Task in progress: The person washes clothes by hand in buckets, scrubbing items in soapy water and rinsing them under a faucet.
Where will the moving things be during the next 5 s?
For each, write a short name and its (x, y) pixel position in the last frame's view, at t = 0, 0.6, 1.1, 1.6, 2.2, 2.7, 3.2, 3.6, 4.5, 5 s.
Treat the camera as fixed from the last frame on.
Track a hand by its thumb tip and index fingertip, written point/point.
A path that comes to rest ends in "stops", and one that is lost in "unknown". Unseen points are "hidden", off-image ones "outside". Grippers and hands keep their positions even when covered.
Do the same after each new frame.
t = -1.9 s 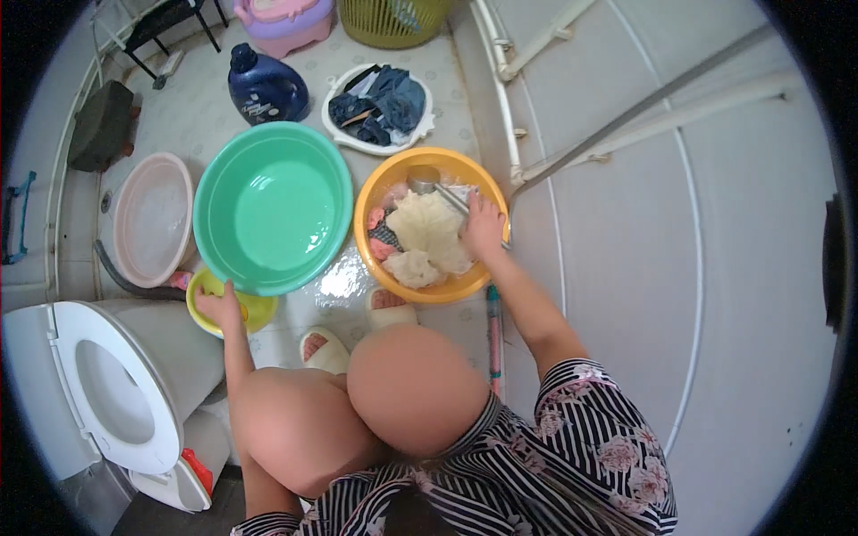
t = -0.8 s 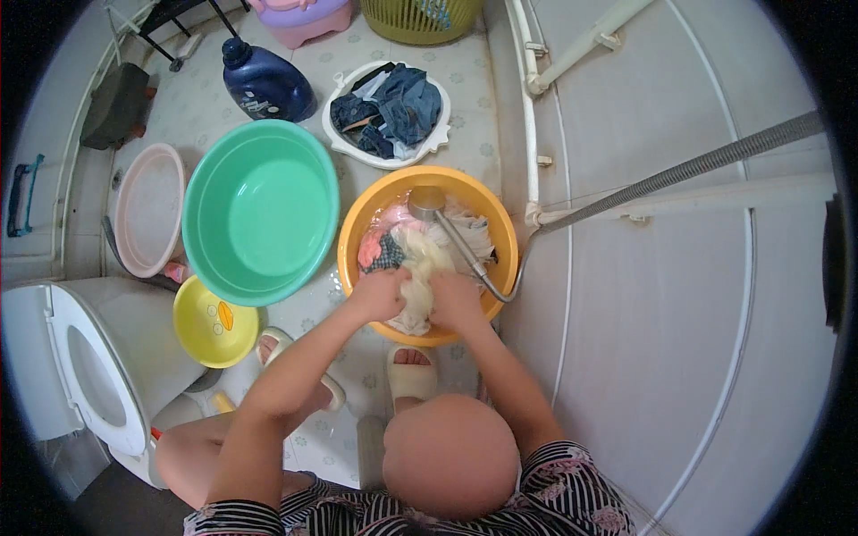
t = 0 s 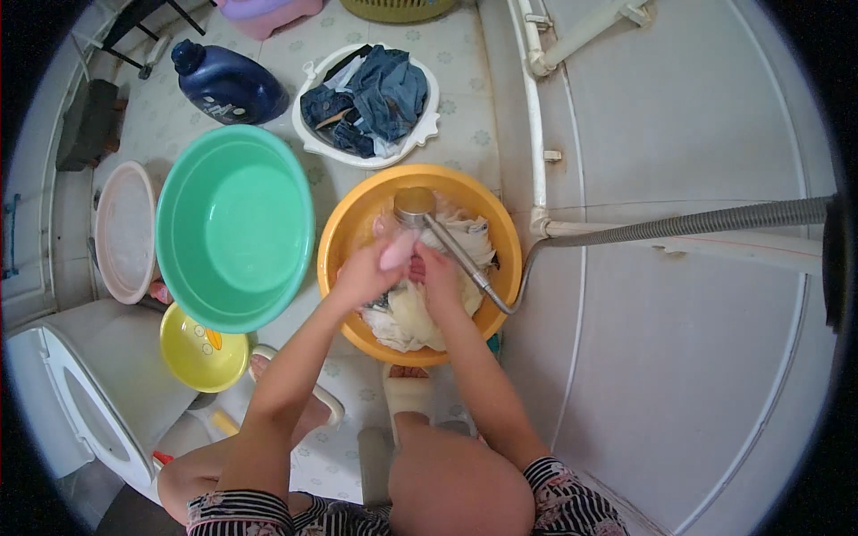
light pink garment: (399, 249) (393, 293) (384, 280) (382, 281) (381, 235) (377, 270) (364, 251) (387, 260) (372, 232) (344, 197)
left hand: (397, 267)/(390, 246) (368, 280)/(358, 274) (386, 234)/(382, 231) (377, 253)/(380, 233) (376, 270)/(376, 249) (383, 245)/(383, 237) (266, 321)/(279, 281) (358, 256)/(359, 235) (392, 268)/(385, 230) (261, 222)/(290, 205)
right hand: (415, 247)/(409, 255) (431, 305)/(429, 297) (384, 269)/(396, 256) (402, 273)/(404, 268) (383, 272)/(391, 256) (390, 260)/(394, 244) (405, 343)/(453, 262) (400, 263)/(398, 242) (379, 252)/(381, 222) (414, 249)/(393, 185)

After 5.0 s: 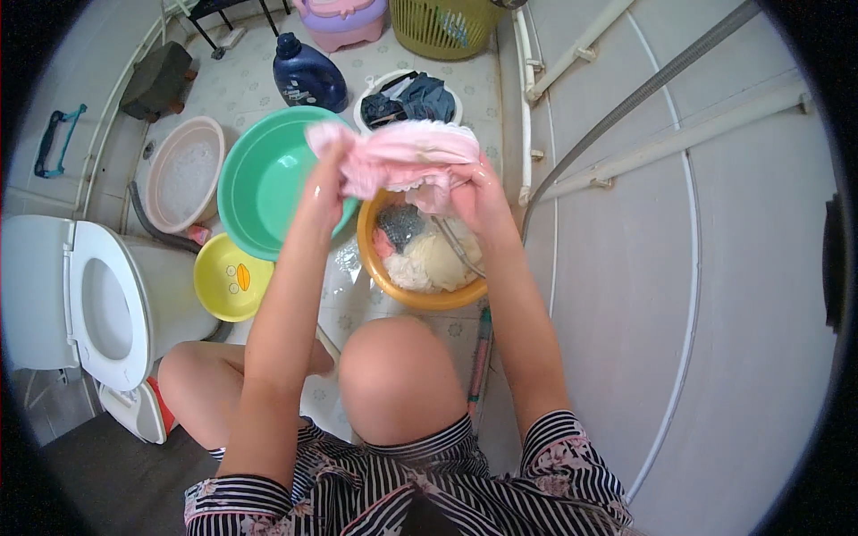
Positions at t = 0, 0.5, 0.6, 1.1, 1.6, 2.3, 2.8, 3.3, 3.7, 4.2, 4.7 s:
light pink garment: (399, 158) (459, 202) (451, 205) (459, 225) (431, 249) (304, 175) stops
dark checked garment: (399, 225) (399, 225) (399, 225) (399, 225) (399, 225) (393, 222) (412, 221) (407, 230) (408, 229) (422, 218) (411, 234)
left hand: (361, 142)/(372, 146) (465, 216)/(459, 206) (481, 234)/(471, 224) (462, 232)/(449, 216) (430, 241)/(427, 239) (376, 225)/(373, 221) (404, 238)/(396, 209) (399, 243)/(401, 223) (406, 231)/(407, 223) (442, 233)/(437, 229) (402, 247)/(404, 233)
right hand: (448, 171)/(440, 139) (492, 199)/(465, 188) (494, 204)/(469, 194) (491, 215)/(472, 206) (447, 237)/(430, 234) (402, 243)/(406, 235) (423, 220)/(425, 212) (419, 248)/(425, 222) (411, 232)/(416, 224) (452, 211)/(432, 211) (411, 244)/(421, 229)

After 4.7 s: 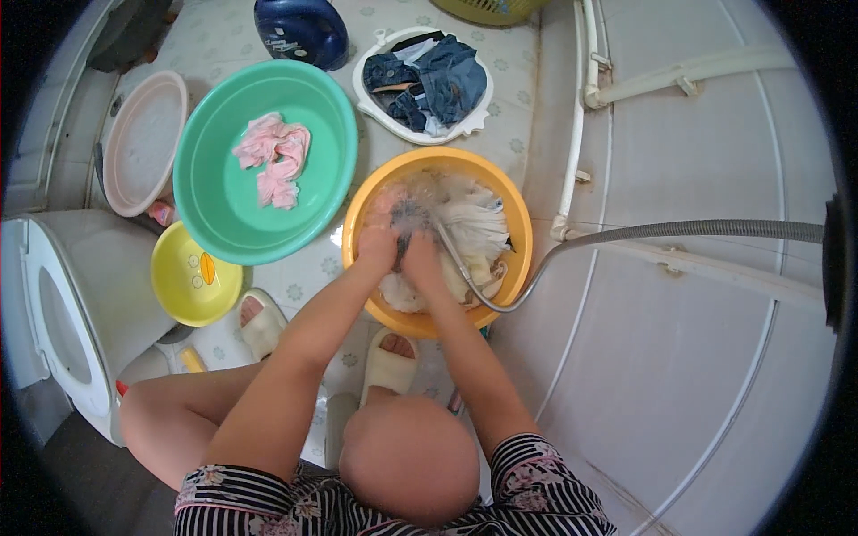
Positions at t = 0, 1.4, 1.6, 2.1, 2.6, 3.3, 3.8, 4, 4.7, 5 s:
dark checked garment: (406, 225) (335, 173) (241, 143) (238, 152) stops
pale yellow garment: (463, 280) (463, 280) (463, 280) (432, 270) (442, 266) (491, 287) (467, 213) (442, 206) (424, 209) (460, 209)
left hand: (395, 242)/(398, 225) (303, 164)/(292, 160) (254, 166)/(220, 167) (385, 258)/(381, 242) (387, 246)/(381, 227) (427, 256)/(422, 209) (411, 198)/(409, 177) (403, 204)/(416, 175) (399, 218)/(397, 196) (397, 219)/(399, 207)
right hand: (405, 240)/(419, 222) (468, 210)/(450, 203) (422, 237)/(422, 233) (408, 288)/(415, 270) (444, 272)/(451, 262) (549, 294)/(576, 266) (504, 208)/(518, 183) (456, 217)/(469, 184) (447, 210)/(452, 182) (538, 200)/(528, 198)

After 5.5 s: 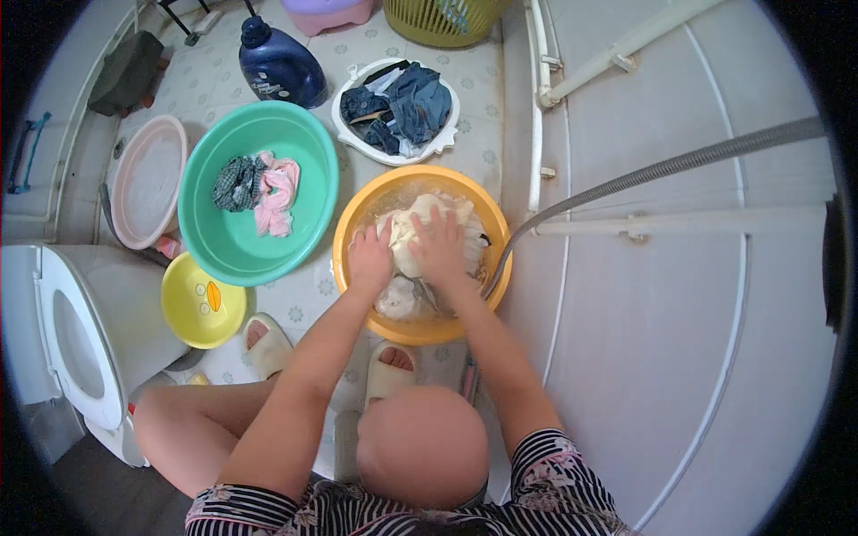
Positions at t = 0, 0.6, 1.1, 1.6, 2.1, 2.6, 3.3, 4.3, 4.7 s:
pale yellow garment: (420, 230) (407, 231) (433, 221) (478, 242) (489, 256) (323, 184) (257, 171) stops
small off-white garment: (399, 299) (399, 299) (399, 299) (399, 299) (399, 299) (399, 299) (406, 262) (422, 230) (442, 260)
left hand: (385, 246)/(388, 220) (388, 242)/(384, 232) (396, 205)/(399, 199) (451, 230)/(444, 201) (509, 301)/(506, 286) (296, 172)/(274, 178) (372, 272)/(371, 238) (422, 245)/(422, 226) (437, 258)/(433, 252)
right hand: (419, 239)/(425, 212) (412, 247)/(420, 212) (453, 223)/(459, 187) (502, 245)/(497, 221) (506, 248)/(480, 227) (477, 226)/(469, 228) (414, 268)/(429, 250) (448, 234)/(440, 219) (456, 235)/(430, 224)

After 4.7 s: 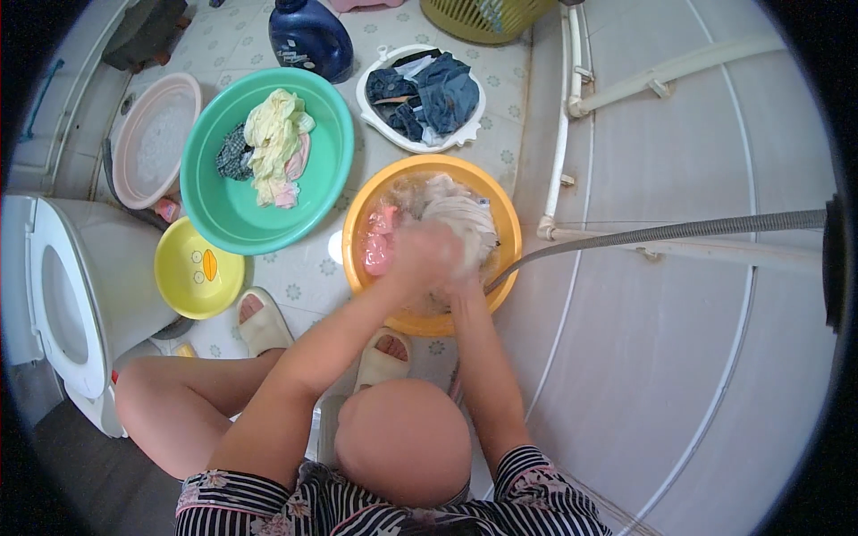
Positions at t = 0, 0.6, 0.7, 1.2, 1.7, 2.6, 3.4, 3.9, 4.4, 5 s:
small off-white garment: (453, 252) (429, 217) (437, 219) (476, 252) (347, 191) (298, 190) stops
white garment with black label: (461, 212) (461, 212) (461, 212) (461, 212) (461, 212) (463, 241) (491, 257) (418, 223) (447, 225) (463, 238)
left hand: (449, 250)/(446, 243) (414, 246)/(410, 236) (440, 257)/(438, 246) (490, 268)/(477, 252) (356, 171)/(340, 171) (390, 245)/(384, 229) (397, 196)/(398, 173) (390, 251)/(409, 221) (394, 232)/(407, 218) (407, 233)/(418, 201)
right hand: (469, 229)/(444, 215) (424, 253)/(431, 222) (458, 230)/(449, 213) (480, 229)/(452, 217) (473, 221)/(469, 214) (473, 252)/(482, 245) (554, 208)/(572, 211) (440, 257)/(450, 226) (480, 230)/(482, 223) (497, 237)/(498, 216)

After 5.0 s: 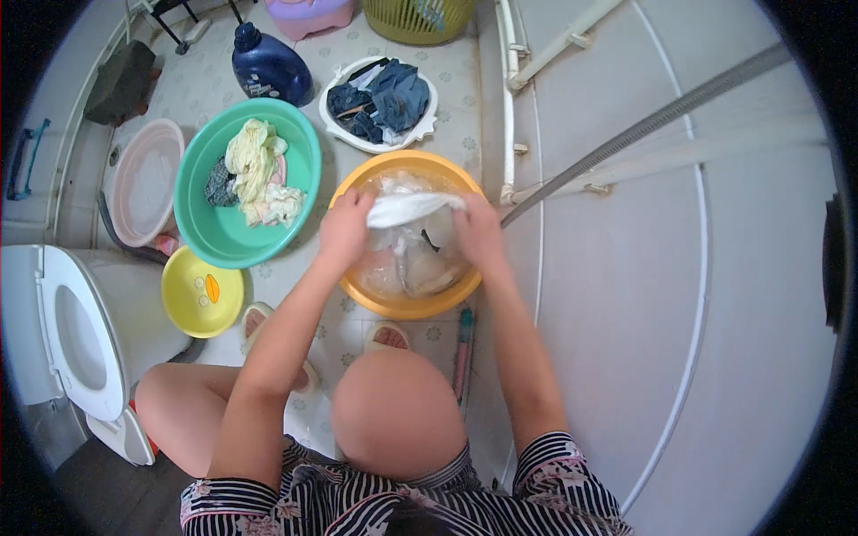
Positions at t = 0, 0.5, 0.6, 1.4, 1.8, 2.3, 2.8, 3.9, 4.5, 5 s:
white garment with black label: (413, 212) (402, 222) (394, 221) (414, 175) (449, 217) (462, 242) (375, 193) (220, 180) stops
small white and pink cloth: hidden hidden hidden hidden hidden hidden hidden (428, 210) (416, 220) (255, 194)
left hand: (375, 226)/(379, 195) (387, 254)/(399, 235) (376, 257)/(386, 244) (362, 200)/(375, 198) (432, 227)/(427, 201) (454, 293)/(458, 291) (402, 249)/(405, 230) (396, 210)/(395, 204) (413, 205)/(405, 206) (382, 242)/(373, 219)
right hand: (456, 212)/(454, 194) (413, 256)/(416, 227) (409, 258)/(412, 226) (469, 159)/(446, 139) (518, 212)/(485, 188) (428, 209)/(421, 216) (379, 178)/(373, 147) (445, 218)/(433, 205) (438, 189)/(420, 196) (408, 275)/(422, 243)

